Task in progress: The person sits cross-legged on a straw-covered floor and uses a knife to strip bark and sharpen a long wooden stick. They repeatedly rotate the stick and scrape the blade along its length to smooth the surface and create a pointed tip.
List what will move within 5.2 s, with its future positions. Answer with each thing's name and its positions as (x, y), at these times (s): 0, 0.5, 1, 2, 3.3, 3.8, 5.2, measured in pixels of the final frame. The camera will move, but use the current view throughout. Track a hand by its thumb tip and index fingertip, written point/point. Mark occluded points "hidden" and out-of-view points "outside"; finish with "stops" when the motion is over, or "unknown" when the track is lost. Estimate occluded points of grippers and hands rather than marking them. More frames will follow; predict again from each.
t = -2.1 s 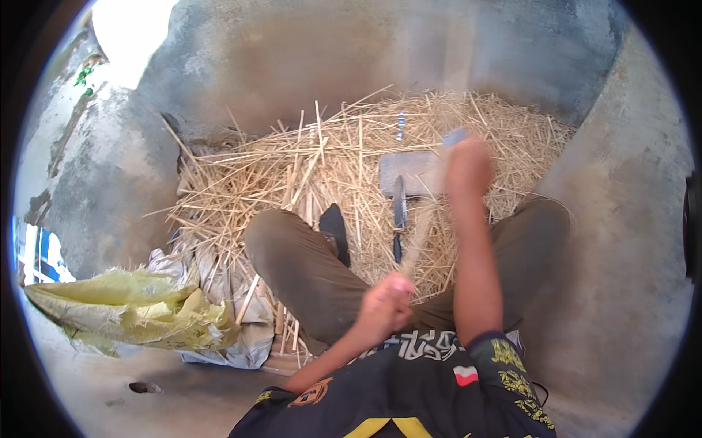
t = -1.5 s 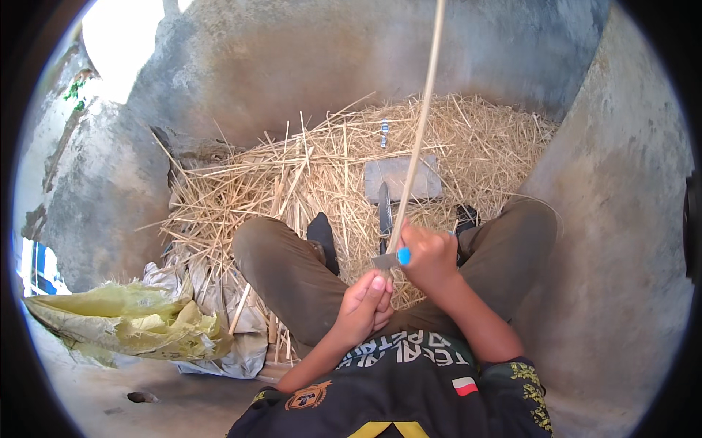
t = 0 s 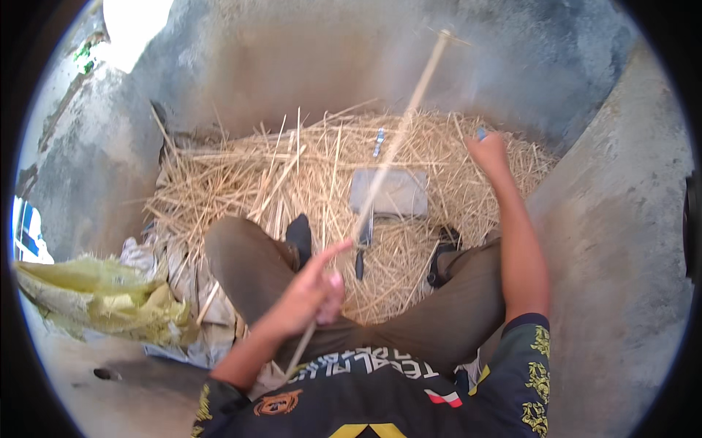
long thin wooden stick: (376, 186) (270, 118) (278, 123) (317, 132) (300, 133) (308, 126) (302, 130)
blue utility knife: (482, 135) (400, 273) (384, 258) stops
large black knife: (363, 239) (363, 239) (364, 226) (411, 146) (370, 167) (379, 213) (400, 205)
left hand: (344, 274)/(358, 265) (255, 114)/(273, 118) (231, 102)/(292, 114) (279, 77)/(300, 105) (263, 87)/(279, 111) (279, 82)/(298, 105) (268, 90)/(271, 121)
right hand: (471, 146)/(479, 151) (384, 250)/(393, 243) (365, 265)/(376, 255) (441, 179)/(439, 193) (393, 199)/(404, 205) (393, 233)/(406, 236) (392, 224)/(397, 230)

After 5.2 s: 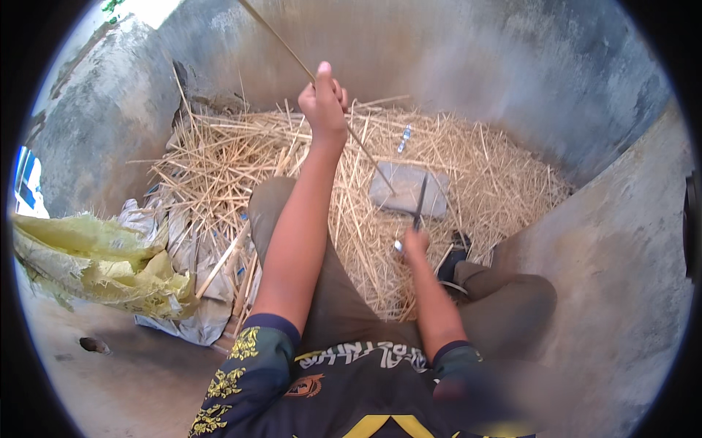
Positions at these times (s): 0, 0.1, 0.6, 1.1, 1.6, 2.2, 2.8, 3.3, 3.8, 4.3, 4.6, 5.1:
long thin wooden stick: (338, 116) (318, 116) (307, 98) (342, 103) (348, 124) (361, 126) (358, 127) (354, 128) (350, 129) (350, 139) (336, 103) (347, 131)
large black knife: (420, 204) (427, 164) (397, 204) (418, 207) (483, 122) (501, 126) (443, 141) (393, 212) (397, 219) (481, 127) (396, 229) (480, 123)
left hand: (309, 69)/(306, 102) (306, 69)/(306, 103) (310, 67)/(319, 101) (337, 68)/(349, 94) (327, 63)/(337, 81) (344, 64)/(353, 78) (349, 63)/(356, 76) (342, 65)/(344, 77) (342, 67)/(346, 77) (334, 69)/(337, 76) (334, 75)/(347, 69) (316, 71)/(338, 91)
right hand: (396, 220)/(400, 227) (417, 191)/(419, 200) (398, 225)/(404, 230) (413, 216)/(417, 223) (444, 159)/(441, 174) (466, 161)/(465, 173) (431, 176)/(431, 188) (390, 231)/(394, 240) (399, 233)/(402, 240) (446, 166)/(443, 176) (392, 246)/(400, 251) (442, 165)/(439, 175)

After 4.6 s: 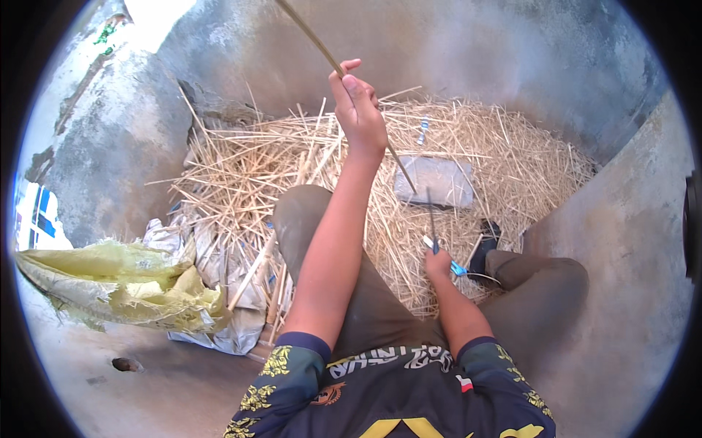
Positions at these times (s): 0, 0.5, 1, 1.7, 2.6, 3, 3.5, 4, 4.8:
long thin wooden stick: (360, 101) (374, 128) (385, 135) (387, 131) (379, 132) (381, 129) (375, 112) (375, 117) (378, 132)
large black knife: (432, 223) (514, 109) (561, 129) (438, 183) (482, 129) (452, 159) (430, 197) (426, 205) (435, 176)
left hand: (354, 72)/(366, 65) (334, 69)/(360, 88) (345, 64)/(362, 101) (370, 61)/(371, 94) (353, 70)/(359, 95) (357, 67)/(360, 92) (366, 69)/(367, 95) (364, 66)/(365, 89) (354, 66)/(360, 90)
right hand: (429, 241)/(437, 246) (475, 157)/(474, 168) (515, 156)/(514, 170) (435, 205)/(442, 214) (453, 170)/(450, 181) (443, 191)/(446, 202) (427, 218)/(431, 227) (427, 220)/(430, 231) (431, 204)/(436, 215)

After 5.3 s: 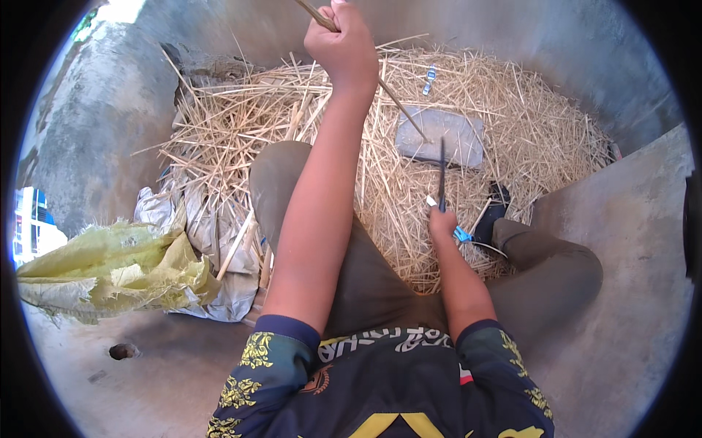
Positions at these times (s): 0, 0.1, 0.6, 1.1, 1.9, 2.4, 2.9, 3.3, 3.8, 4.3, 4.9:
long thin wooden stick: (375, 77) (380, 76) (377, 61) (379, 59) (360, 64) (324, 54) (348, 47) (399, 35) (493, 62) (507, 59) (451, 96)
blue utility knife: (458, 232) (458, 232) (458, 232) (458, 232) (458, 232) (457, 230) (453, 225) (330, 236) (635, 65) hidden hidden
large black knife: (442, 177) (461, 140) (438, 168) (435, 165) (434, 169) (450, 173) stops
left hand: outside/(354, 26) outside/(356, 24) outside/(361, 22) outside/(365, 19) (328, 2)/(328, 32) (237, 41)/(278, 46) (280, 56)/(316, 52) (326, 45)/(354, 42) (508, 65)/(493, 67) (430, 100)/(412, 72) (418, 145)/(428, 146)
right hand: (434, 195)/(439, 207) (448, 166)/(452, 177) (433, 190)/(438, 201) (440, 185)/(443, 195) (426, 194)/(432, 201) (446, 211)/(456, 207) (449, 204)/(451, 203) (433, 113)/(439, 115) (541, 41)/(528, 49) (561, 41)/(548, 49) (501, 35)/(497, 55)

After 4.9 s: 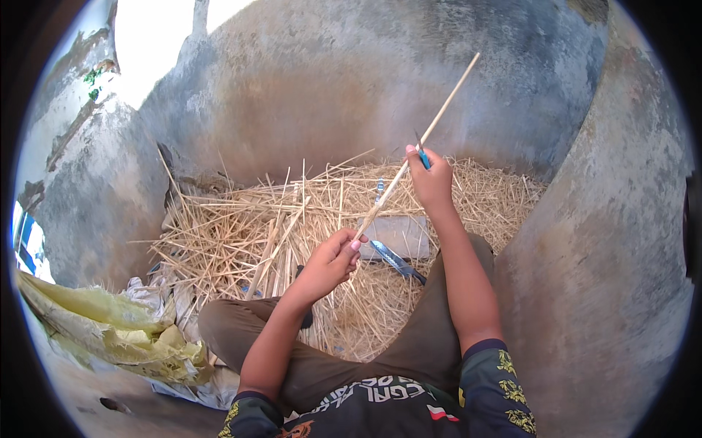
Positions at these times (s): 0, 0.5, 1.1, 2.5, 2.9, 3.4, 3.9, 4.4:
long thin wooden stick: (378, 205) (369, 209) (374, 232) (400, 255) (378, 258) (376, 252) (411, 261) (381, 250)
blue utility knife: (423, 159) (395, 173) (395, 212) (425, 202) (398, 225) (389, 232) (457, 177) (391, 222)
left hand: (359, 242)/(367, 242) (352, 231)/(366, 233) (376, 244)/(382, 246) (385, 274)/(400, 284) (374, 263)/(384, 274) (378, 267)/(377, 282) (403, 289)/(396, 306) (382, 263)/(382, 276)
right hand: (408, 150)/(409, 165) (392, 162)/(399, 175) (393, 215)/(402, 217) (429, 208)/(437, 209) (402, 230)/(411, 229) (403, 228)/(407, 229) (464, 188)/(465, 191) (409, 225)/(412, 225)

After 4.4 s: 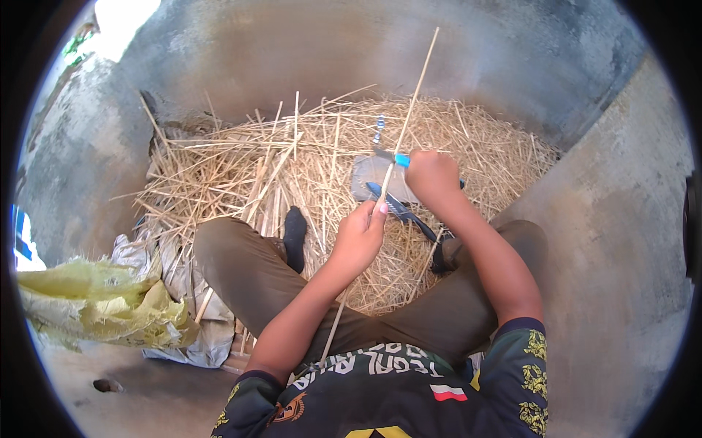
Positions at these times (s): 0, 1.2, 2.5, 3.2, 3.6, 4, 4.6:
long thin wooden stick: (384, 193) (409, 182) (458, 229) (383, 204) (372, 205) (419, 211) (362, 194)
blue utility knife: (403, 161) (438, 127) (540, 135) (405, 179) (387, 190) (487, 117) (374, 199)
left hand: (385, 208)/(383, 223) (403, 203)/(397, 212) (394, 313)/(383, 314) (373, 248)/(376, 252) (363, 252)/(368, 255) (385, 276)/(388, 281) (353, 239)/(365, 251)
right hand: (417, 167)/(420, 167) (442, 135)/(443, 139) (540, 147)/(544, 149) (415, 181)/(418, 183) (403, 185)/(405, 186) (482, 131)/(483, 134) (394, 192)/(396, 192)

